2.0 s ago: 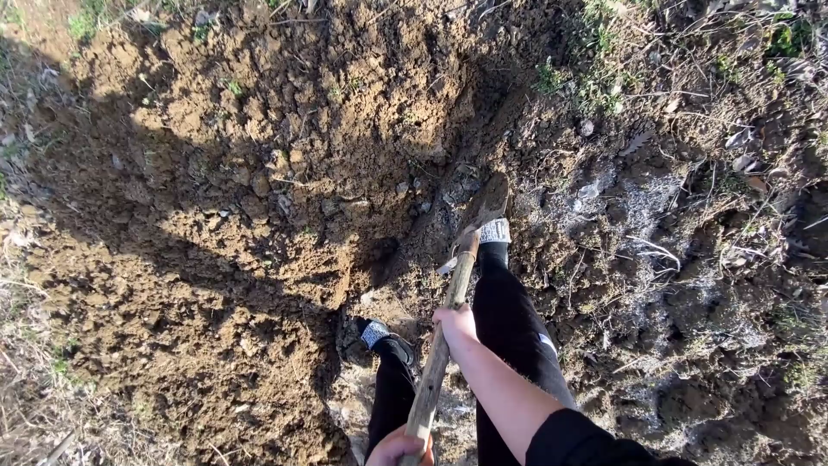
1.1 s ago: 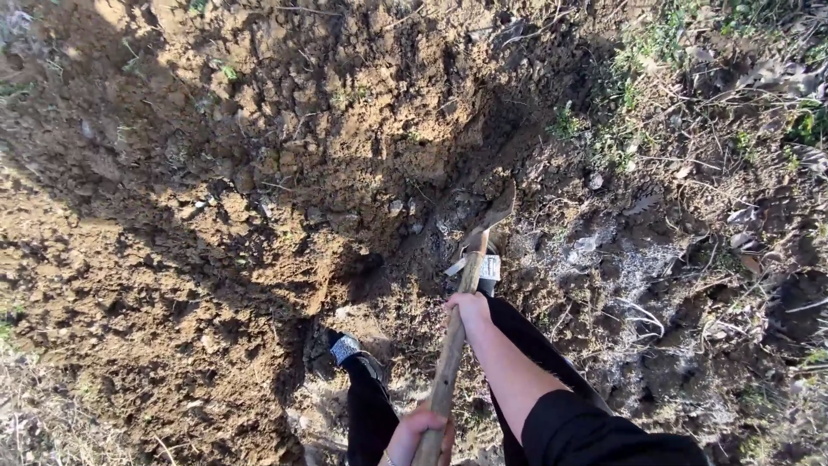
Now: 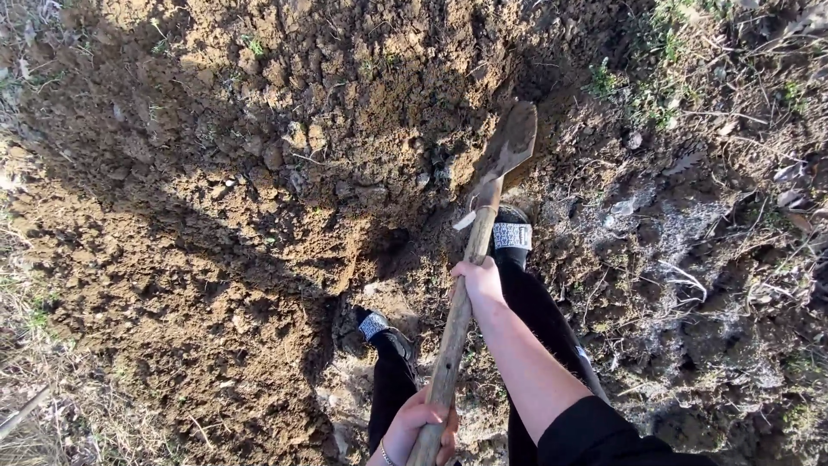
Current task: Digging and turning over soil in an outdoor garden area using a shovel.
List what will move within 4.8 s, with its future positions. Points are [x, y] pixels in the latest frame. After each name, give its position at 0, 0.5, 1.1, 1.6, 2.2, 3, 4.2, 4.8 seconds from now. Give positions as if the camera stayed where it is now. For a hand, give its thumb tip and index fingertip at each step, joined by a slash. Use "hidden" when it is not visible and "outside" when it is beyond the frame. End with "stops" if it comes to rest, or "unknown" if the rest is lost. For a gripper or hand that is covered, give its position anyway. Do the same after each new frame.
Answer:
wooden-handled shovel: [468, 272] [429, 299] [424, 385] [404, 383] [404, 373] [406, 366] [387, 387] [385, 377]
left hand: [449, 414]/[457, 388] [419, 424]/[418, 415] outside outside outside outside/[386, 455] outside outside
right hand: [456, 272]/[467, 265] [419, 304]/[431, 291] [405, 392]/[414, 381] [399, 370]/[400, 365] [404, 352]/[405, 354] [400, 359]/[413, 348] [369, 398]/[383, 385] [357, 415]/[370, 393]

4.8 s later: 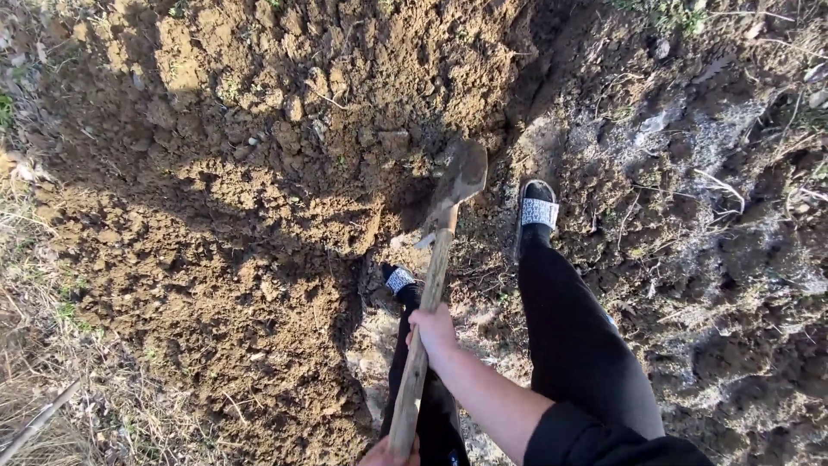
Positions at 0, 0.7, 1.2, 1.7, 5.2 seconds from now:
wooden-handled shovel: [430, 300] [433, 367] [432, 299] [429, 287] [567, 206]
right hand: [411, 321]/[420, 305] [408, 384]/[419, 380] [417, 312]/[421, 317] [420, 291]/[420, 292] [548, 218]/[560, 214]

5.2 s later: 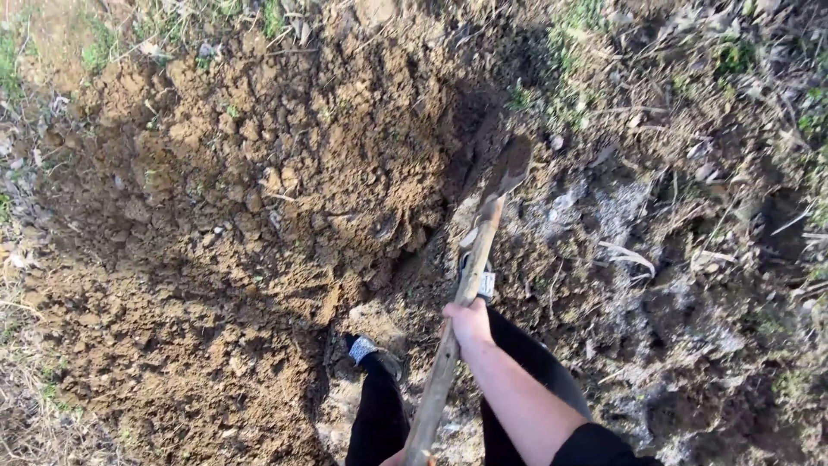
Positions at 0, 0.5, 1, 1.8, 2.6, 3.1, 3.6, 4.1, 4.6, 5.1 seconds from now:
wooden-handled shovel: [463, 300] [510, 253] [491, 218] [469, 260] [461, 340] [467, 317] [462, 274] [456, 283] [432, 311] [432, 383]
right hand: [446, 312]/[460, 306] [497, 267]/[501, 260] [475, 230]/[481, 227] [455, 258]/[468, 250] [443, 356]/[453, 348] [454, 326]/[460, 316] [453, 274]/[455, 269] [447, 287]/[455, 280] [424, 304]/[433, 296] [422, 378]/[430, 373]

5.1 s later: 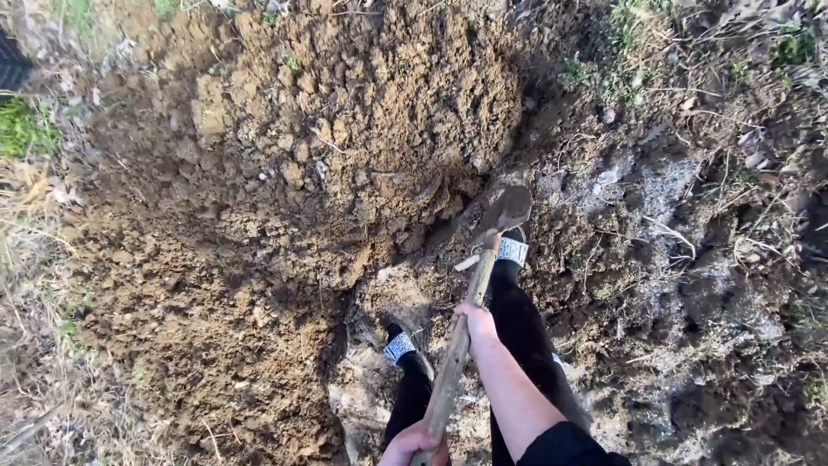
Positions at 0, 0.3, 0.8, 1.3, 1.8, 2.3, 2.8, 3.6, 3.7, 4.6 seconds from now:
wooden-handled shovel: [468, 311] [458, 326] [469, 285] [483, 245] [480, 247] [449, 267] [438, 279] [410, 278] [405, 283] [414, 301]
left hand: [437, 438]/[438, 452] [427, 444]/[426, 445] [444, 398]/[444, 396] [472, 332]/[476, 338] [471, 329]/[478, 322] [420, 377]/[437, 375] unknown
right hand: [456, 310]/[463, 309] [447, 324]/[450, 327] [456, 295]/[460, 297] [472, 250]/[477, 251] [470, 252]/[475, 253] [440, 273]/[448, 272] [420, 282]/[432, 277] [397, 285]/[411, 275] [391, 289]/[406, 281] [399, 307]/[410, 301]

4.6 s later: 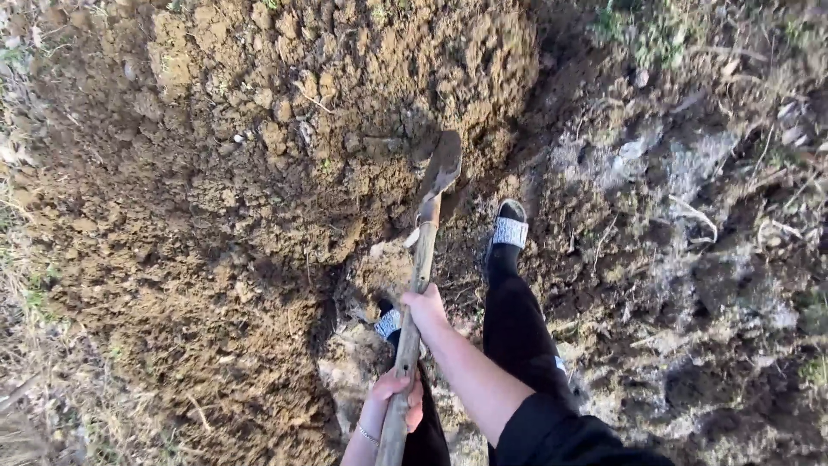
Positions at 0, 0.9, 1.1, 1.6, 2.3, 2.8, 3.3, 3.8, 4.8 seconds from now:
wooden-handled shovel: [417, 293] [458, 296] [500, 273] [454, 310] [420, 378] [427, 339] [435, 290] [438, 299] [429, 307]
left hand: [408, 380]/[416, 400] [453, 389]/[452, 384] [492, 351]/[486, 349] [444, 400]/[442, 409] outside [408, 447]/[407, 449] [425, 373]/[426, 373] [421, 386]/[425, 382] [402, 417]/[420, 415]
right hand: [400, 300]/[413, 292] [444, 302]/[455, 294] [478, 273]/[490, 270] [439, 319]/[451, 313] [407, 383]/[415, 373] [415, 344]/[422, 342] [425, 291]/[428, 293] [427, 301]/[428, 302] [418, 314]/[427, 304]

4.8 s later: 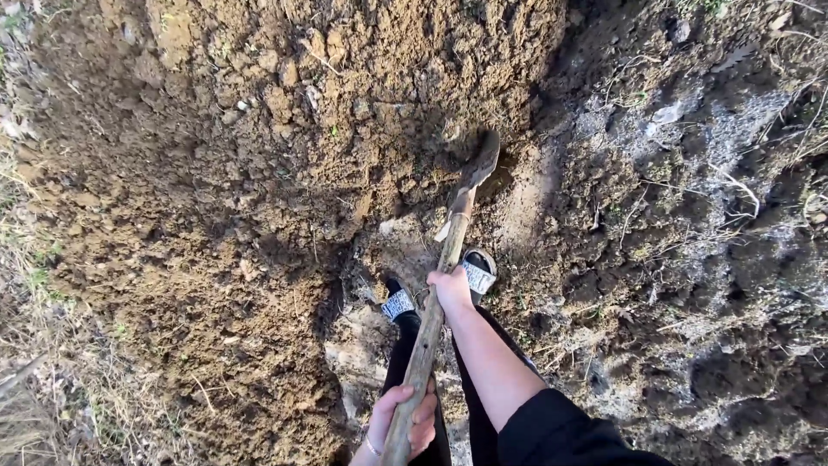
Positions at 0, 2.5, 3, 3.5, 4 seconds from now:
wooden-handled shovel: [444, 274] [437, 350] [453, 321] [456, 302] [448, 302]
right hand: [432, 282]/[441, 273] [422, 357]/[431, 354] [440, 323]/[443, 329] [443, 304]/[445, 311] [439, 300]/[439, 299]

